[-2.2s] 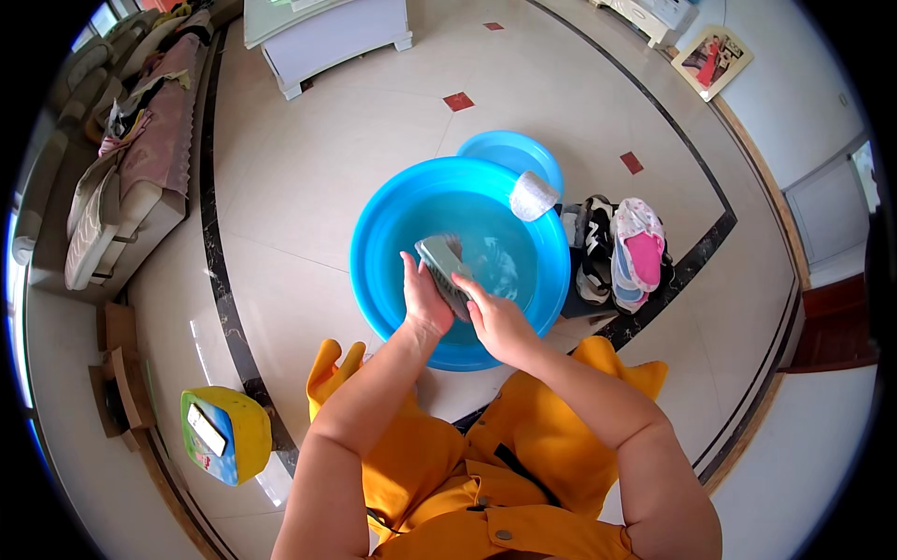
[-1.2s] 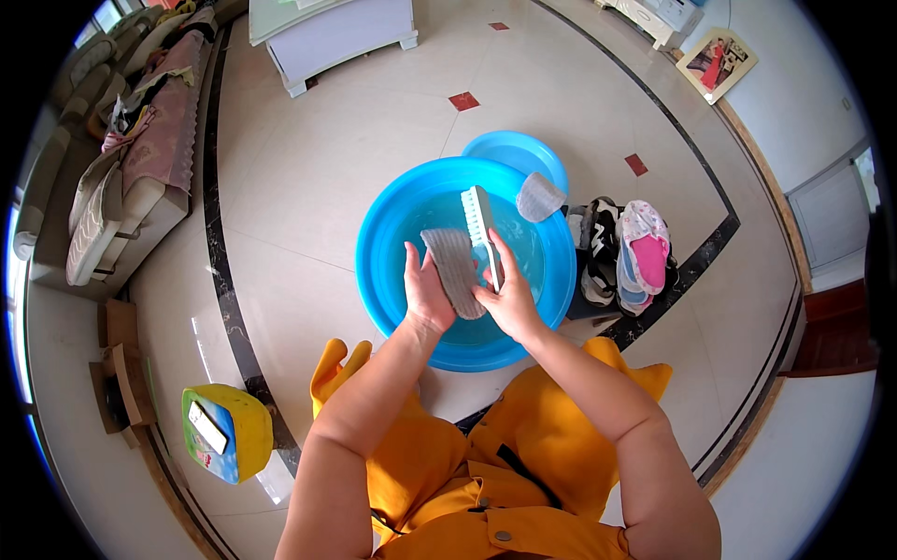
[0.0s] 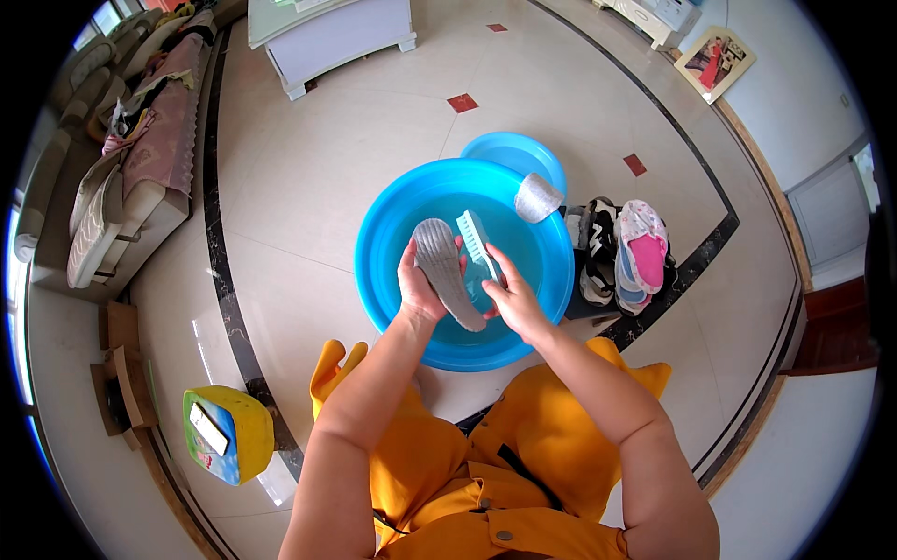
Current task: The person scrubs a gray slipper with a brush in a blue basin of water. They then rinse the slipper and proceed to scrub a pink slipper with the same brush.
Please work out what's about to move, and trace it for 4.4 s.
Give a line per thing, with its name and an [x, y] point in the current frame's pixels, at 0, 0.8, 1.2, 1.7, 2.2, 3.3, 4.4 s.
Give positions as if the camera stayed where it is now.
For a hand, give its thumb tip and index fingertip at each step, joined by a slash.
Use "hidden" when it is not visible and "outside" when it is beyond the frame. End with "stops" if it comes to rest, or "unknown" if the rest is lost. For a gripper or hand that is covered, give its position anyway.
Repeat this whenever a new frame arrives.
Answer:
gray insole: [447, 273] [443, 273] [463, 295] [451, 282] [451, 281] [453, 286] [456, 287]
pale green scrub brush: [479, 249] [454, 277] [460, 259] [454, 272] [456, 274] [484, 251] [458, 280]
left hand: [411, 241]/[442, 228] [405, 242]/[445, 236] [431, 257]/[467, 248] [409, 249]/[451, 233] [414, 252]/[452, 238] [429, 259]/[450, 251] [408, 255]/[450, 244]
right hand: [481, 287]/[486, 249] [473, 314]/[465, 277] [471, 295]/[463, 259] [471, 311]/[461, 275] [471, 314]/[464, 276] [491, 276]/[488, 248] [480, 309]/[466, 278]

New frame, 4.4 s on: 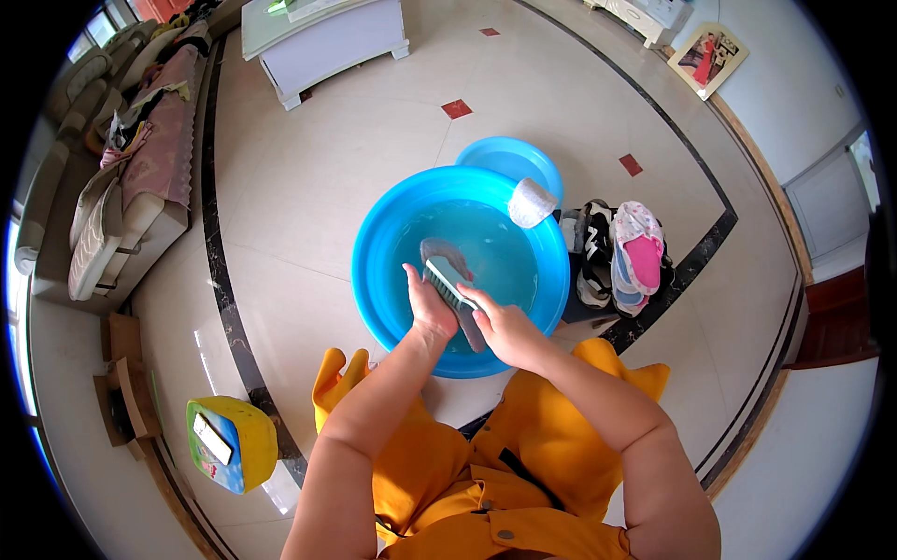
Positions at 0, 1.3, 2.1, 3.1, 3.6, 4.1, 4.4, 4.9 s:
gray insole: [453, 294] [440, 279] [454, 289] [464, 300] [448, 281] [443, 280] [436, 279] [433, 280]
pale green scrub brush: [454, 287] [461, 283] [460, 266] [464, 263] [475, 248] [473, 266] [487, 262] [454, 275]
left hand: [404, 263]/[445, 251] [409, 262]/[440, 245] [426, 264]/[457, 253] [439, 271]/[469, 263] [419, 261]/[450, 244] [402, 241]/[434, 228] [399, 247]/[425, 232] [399, 253]/[431, 238]
right hand: [476, 315]/[462, 285] [481, 316]/[469, 285] [478, 301]/[466, 269] [483, 293]/[471, 263] [472, 282]/[496, 246] [469, 298]/[481, 274] [493, 286]/[499, 256] [474, 306]/[464, 273]

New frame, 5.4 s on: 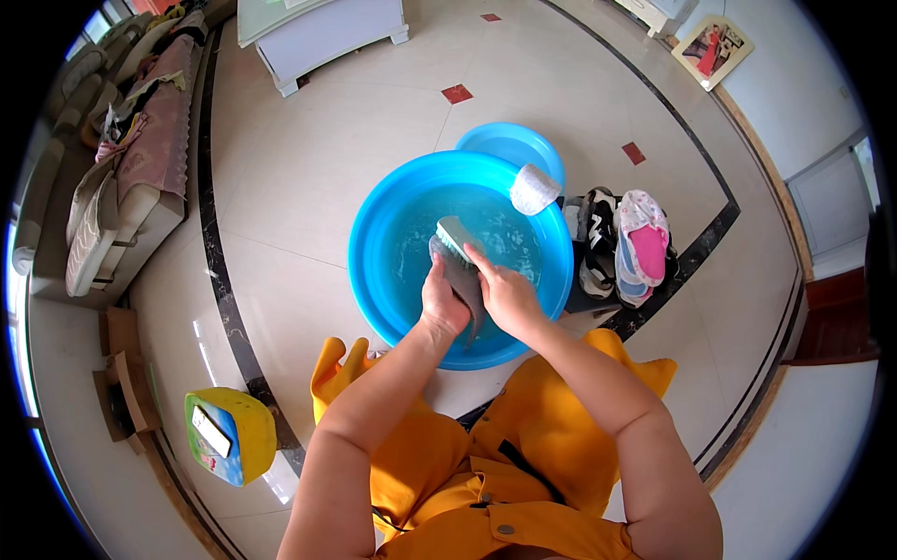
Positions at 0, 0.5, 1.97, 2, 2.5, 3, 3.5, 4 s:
gray insole: [461, 281] [444, 268] [448, 264] [448, 267] [446, 282] [452, 276] [474, 296] [464, 295]
pale green scrub brush: [462, 248] [460, 256] [476, 254] [477, 255] [460, 262] [455, 273] [467, 249] [483, 250]
left hand: [436, 254]/[465, 243] [417, 245]/[448, 232] [404, 234]/[435, 215] [405, 234]/[435, 216] [408, 256]/[434, 241] [420, 254]/[453, 236] [453, 264]/[483, 257] [431, 267]/[452, 260]
right hand: [481, 277]/[468, 245] [480, 297]/[470, 261] [474, 283]/[482, 253] [475, 283]/[483, 254] [479, 283]/[471, 261] [476, 299]/[466, 270] [486, 273]/[478, 247] [494, 278]/[489, 251]

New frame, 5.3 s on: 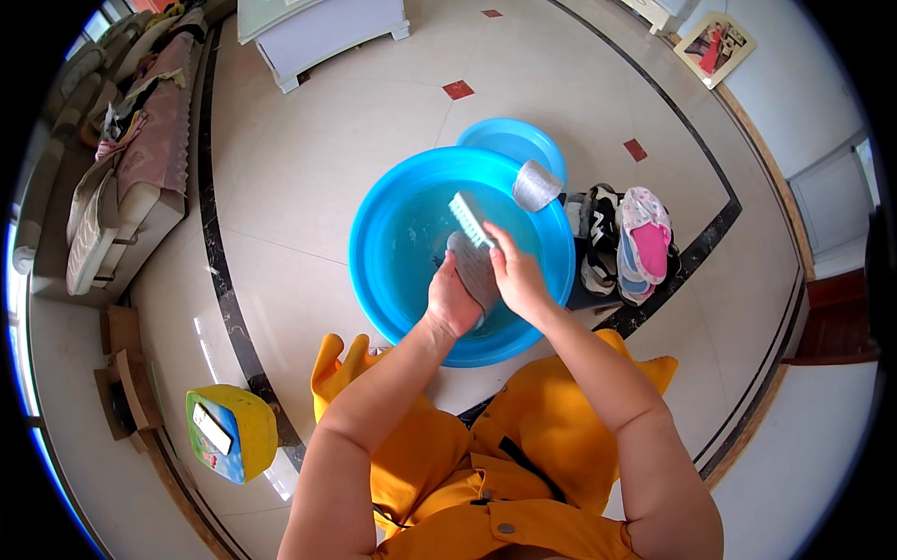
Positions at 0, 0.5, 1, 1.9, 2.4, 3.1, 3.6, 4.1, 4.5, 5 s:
gray insole: [474, 273] [453, 252] [454, 254] [442, 278] [455, 278] [460, 280] [447, 279] [447, 265] [467, 282] [460, 269]
pale green scrub brush: [475, 225] [478, 232] [485, 262] [463, 268] [467, 261] [485, 240] [467, 260] [470, 267] [470, 250] [502, 223]
left hand: [450, 251]/[484, 238] [422, 232]/[453, 220] [423, 233]/[449, 211] [413, 251]/[442, 238] [429, 250]/[459, 235] [433, 250]/[455, 241] [417, 255]/[443, 241] [420, 246]/[452, 230] [441, 248]/[477, 236] [433, 249]/[463, 232]
right hand: [491, 252]/[488, 225] [478, 266]/[491, 237] [478, 273]/[472, 261] [482, 293]/[468, 264] [488, 290]/[470, 262] [493, 267]/[485, 236] [485, 281]/[474, 256] [496, 303]/[475, 270] [496, 286]/[476, 251] [491, 259]/[509, 220]

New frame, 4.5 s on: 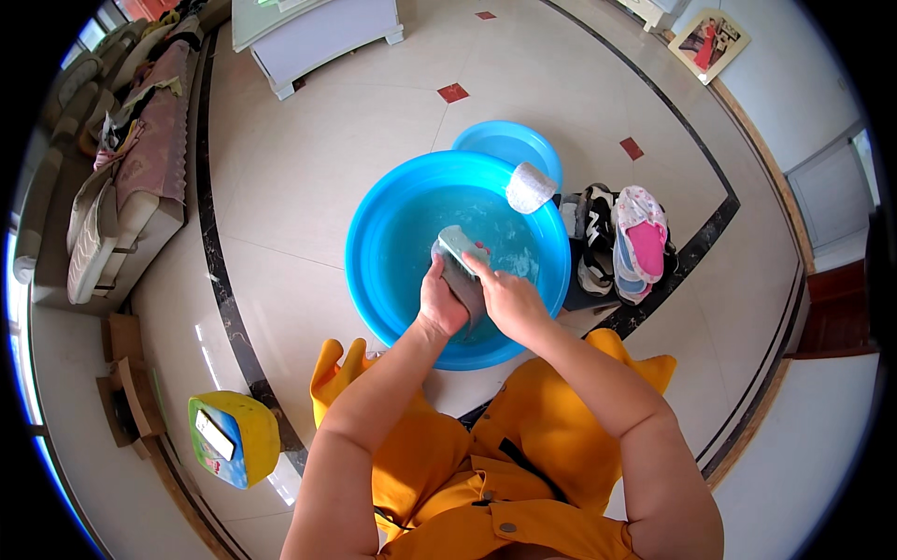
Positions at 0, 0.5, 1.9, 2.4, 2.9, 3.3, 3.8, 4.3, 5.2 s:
pale green scrub brush: [465, 253] [495, 226] [461, 268] [463, 247] [458, 256] [461, 256] [479, 241] [462, 269] [468, 251]
left hand: [436, 252]/[472, 239] [428, 253]/[458, 235] [419, 250]/[448, 233] [440, 255]/[477, 243] [416, 245]/[449, 229] [421, 248]/[455, 234] [435, 259]/[463, 250] [415, 260]/[445, 248] [442, 252]/[478, 247]
right hand: [491, 289]/[471, 254] [486, 262]/[504, 222] [482, 295]/[468, 268] [484, 280]/[469, 249] [484, 294]/[463, 258] [487, 294]/[465, 258] [488, 266]/[480, 236] [481, 282]/[469, 262] [483, 270]/[472, 245]

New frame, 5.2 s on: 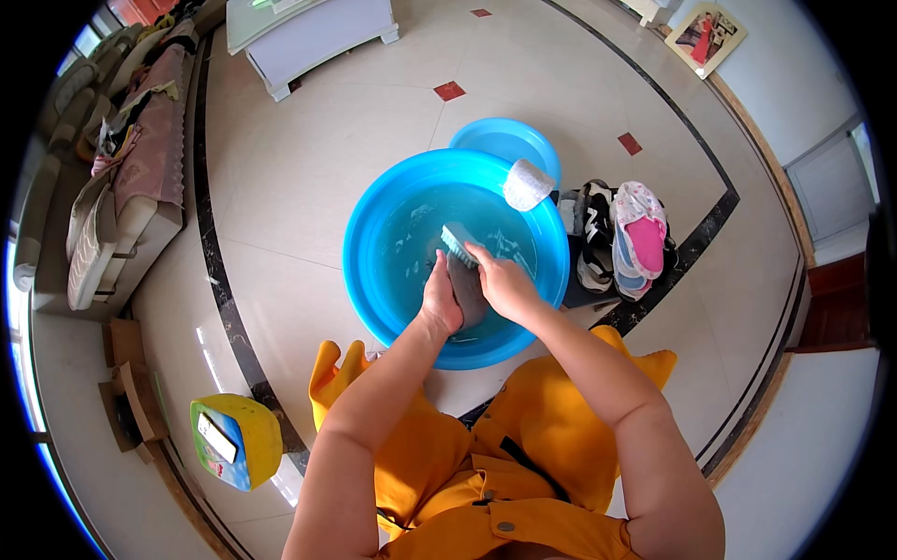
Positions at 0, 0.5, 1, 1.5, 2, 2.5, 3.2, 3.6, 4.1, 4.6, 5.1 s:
gray insole: [465, 288] [457, 287] [447, 273] [475, 283] [457, 261] [440, 255] [463, 276] [462, 265] [462, 257] [470, 252] [463, 248]
pale green scrub brush: [465, 251] [479, 251] [459, 268] [472, 244] [478, 240] [473, 226] stops
left hand: [441, 252]/[477, 246] [436, 263]/[457, 255] [423, 254]/[454, 238] [455, 257]/[482, 252] [451, 249]/[457, 239] [413, 237]/[405, 226] [430, 250]/[432, 242] [431, 243]/[449, 241] [415, 235]/[466, 231] [437, 234]/[464, 233] [449, 244]/[457, 238]
right hand: [482, 269]/[471, 244] [494, 279]/[483, 249] [489, 295]/[473, 269] [495, 268]/[480, 241] [507, 277]/[489, 253] [480, 274]/[484, 265] [489, 279]/[491, 271] [473, 259]/[471, 252] [472, 252]/[469, 222] [493, 230]/[494, 222] [477, 243]/[482, 220]

